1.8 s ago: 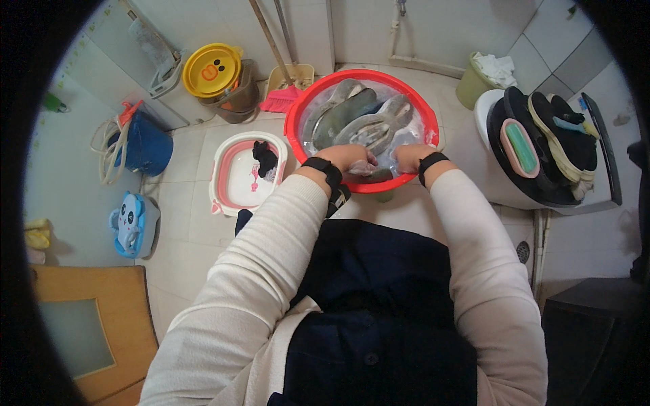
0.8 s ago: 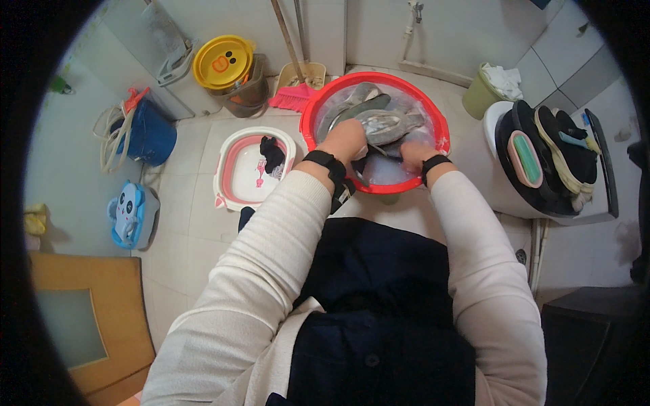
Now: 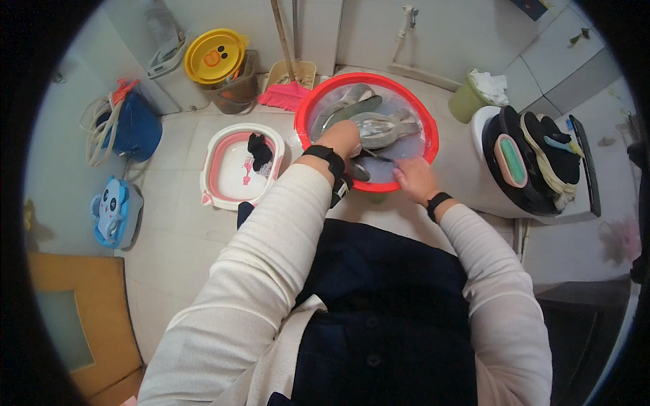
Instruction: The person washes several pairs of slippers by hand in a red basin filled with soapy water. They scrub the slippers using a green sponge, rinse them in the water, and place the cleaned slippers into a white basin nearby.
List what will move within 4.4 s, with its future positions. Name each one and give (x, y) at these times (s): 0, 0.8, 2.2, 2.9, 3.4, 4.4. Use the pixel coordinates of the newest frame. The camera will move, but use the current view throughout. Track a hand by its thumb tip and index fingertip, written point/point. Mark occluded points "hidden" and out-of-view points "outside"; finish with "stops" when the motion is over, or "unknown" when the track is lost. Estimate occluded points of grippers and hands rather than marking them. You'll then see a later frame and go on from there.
left hand: (347, 152)/(346, 146) (342, 149)/(343, 145) (339, 149)/(344, 147) (352, 150)/(354, 146) (352, 151)/(354, 146) (357, 141)/(372, 138)
right hand: (396, 172)/(399, 168) (412, 170)/(419, 163) (400, 159)/(400, 153) (418, 151)/(420, 150) (400, 172)/(405, 173) (390, 170)/(391, 160)

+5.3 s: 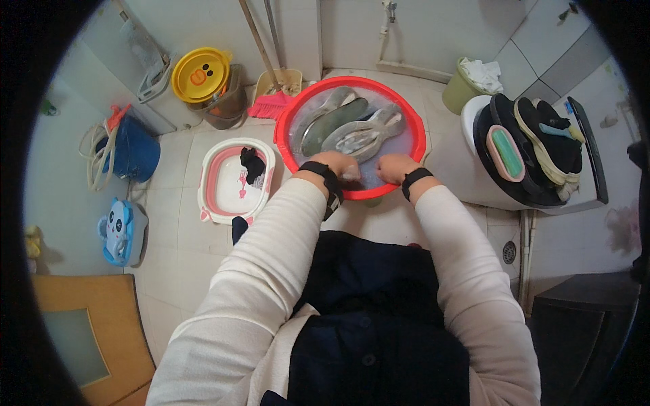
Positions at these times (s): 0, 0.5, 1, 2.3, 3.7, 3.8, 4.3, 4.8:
black and green insole: (357, 182) (365, 173) (371, 153) (358, 149) (333, 127) (331, 121) (329, 123) (341, 134)
left hand: (359, 176)/(348, 174) (359, 134)/(355, 150) (373, 141)/(376, 136) (344, 117)/(344, 109) (321, 111)/(323, 115) (322, 113)/(328, 118) (321, 115)/(329, 123) (316, 115)/(319, 123)
right hand: (377, 174)/(381, 171) (381, 170)/(375, 165) (372, 130)/(369, 123) (358, 107)/(351, 114) (337, 146)/(334, 153) (333, 130)/(329, 138) (327, 144)/(324, 155) (343, 169)/(344, 170)

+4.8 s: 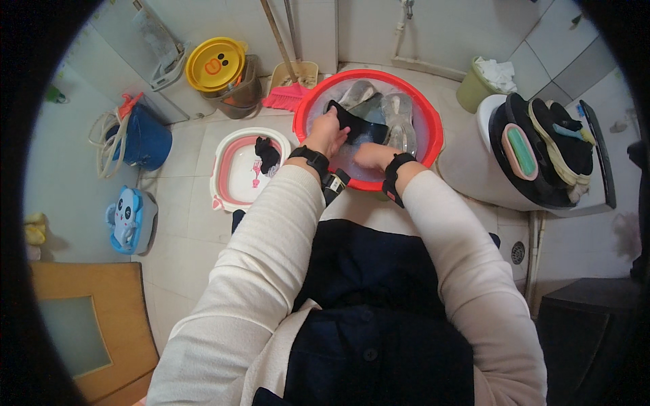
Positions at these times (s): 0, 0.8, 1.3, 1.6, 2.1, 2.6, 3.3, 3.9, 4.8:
black and green insole: (357, 126) (365, 132) (365, 158) (365, 162) (375, 137) (362, 127) (362, 157) (374, 112) (376, 103)
left hand: (333, 107)/(336, 114) (360, 128)/(352, 131) (358, 165)/(359, 160) (363, 173)/(357, 165) (364, 161)/(354, 150) (359, 160)/(357, 153) (352, 165)/(347, 161) (380, 128)/(371, 99) (380, 109)/(376, 115)
right hand: (359, 161)/(360, 162) (380, 144)/(372, 122) (383, 150)/(369, 145) (384, 152)/(370, 144) (400, 145)/(410, 123) (382, 127)/(377, 119) (378, 166)/(373, 167) (384, 118)/(373, 106) (373, 100)/(383, 107)

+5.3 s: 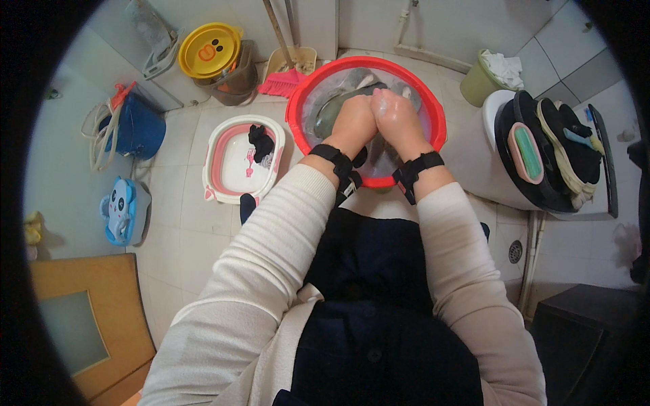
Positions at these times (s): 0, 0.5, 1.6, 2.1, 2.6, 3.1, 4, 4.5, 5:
black and green insole: (373, 110) (377, 100) (393, 117) (377, 111) (418, 128) (401, 154) (402, 140) (410, 111) (400, 139)
grey shoe: (400, 109) (400, 109) (400, 109) (400, 109) (392, 115) (379, 112) stops
left hand: (381, 111)/(377, 114) (379, 117)/(373, 92) (387, 136)/(384, 131) (363, 142)/(364, 110) (387, 169)/(400, 166) (372, 165)/(377, 158) (372, 164)/(377, 150) (376, 162)/(386, 133) (377, 160)/(391, 125)
right hand: (376, 92)/(376, 102) (386, 79)/(390, 90) (417, 76)/(406, 92) (373, 106)/(384, 89) (411, 134)/(422, 112) (407, 158)/(396, 152) (408, 155)/(399, 148) (424, 108)/(423, 93) (405, 149)/(399, 143)

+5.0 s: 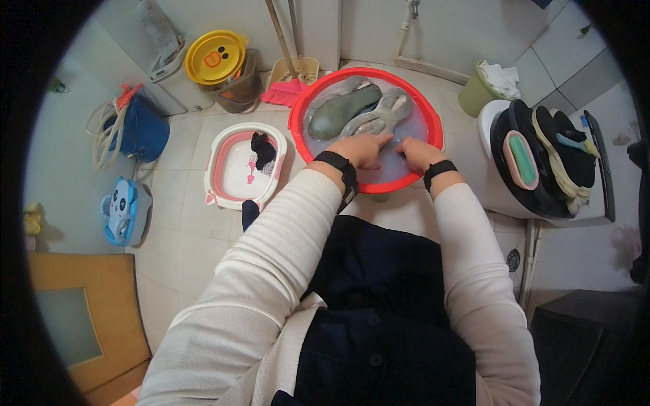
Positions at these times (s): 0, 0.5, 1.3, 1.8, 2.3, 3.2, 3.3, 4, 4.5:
black and green insole: (398, 148) (395, 112) (389, 120) (388, 105) (386, 108) (379, 117) (380, 117) (375, 126) (372, 132)
grey shoe: (379, 117) (381, 126) (384, 146) stops
left hand: (375, 169)/(389, 134) (396, 115)/(396, 102) (387, 105)/(388, 110) (381, 92)/(385, 94) (374, 94)/(375, 92) (378, 102)/(389, 121) (378, 101)/(389, 121) (367, 88)/(384, 98) (368, 97)/(382, 110)
right hand: (403, 158)/(397, 152) (400, 109)/(398, 95) (406, 116)/(404, 106) (397, 103)/(406, 96) (402, 103)/(397, 94) (382, 97)/(383, 106) (383, 97)/(383, 106) (368, 95)/(371, 97) (369, 97)/(370, 104)

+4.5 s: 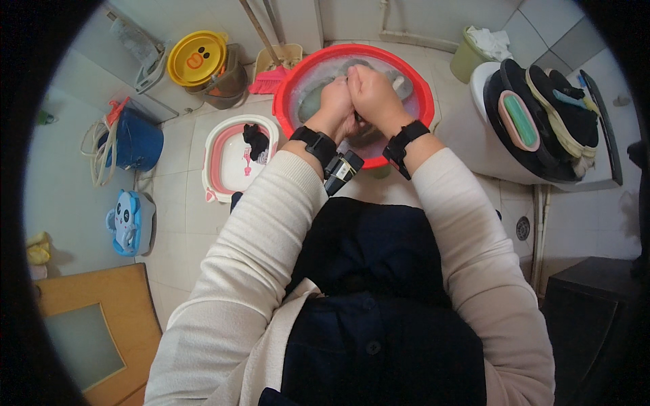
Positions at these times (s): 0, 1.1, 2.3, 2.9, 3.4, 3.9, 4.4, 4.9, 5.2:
black and green insole: (357, 107) (385, 89) (403, 68) (392, 74) (386, 59) (356, 62) (336, 52) (218, 133) (252, 158)
black and green insole: (313, 103) (313, 103) (349, 87) (304, 62) (305, 48) (335, 94) (324, 85) (329, 63) (319, 60)
left hand: (350, 73)/(365, 83) (384, 90)/(389, 81) (335, 111)/(329, 92) (318, 70)/(303, 61) (328, 64)/(305, 41) (345, 64)/(344, 79) (317, 54)/(330, 62) (213, 133)/(214, 132) (243, 166)/(244, 161)
right hand: (348, 72)/(351, 79) (383, 95)/(386, 68) (403, 64)/(414, 68) (422, 45)/(391, 63) (392, 41)/(386, 30) (379, 40)/(376, 36) (361, 83)/(364, 73) (393, 63)/(393, 51) (412, 63)/(413, 52)

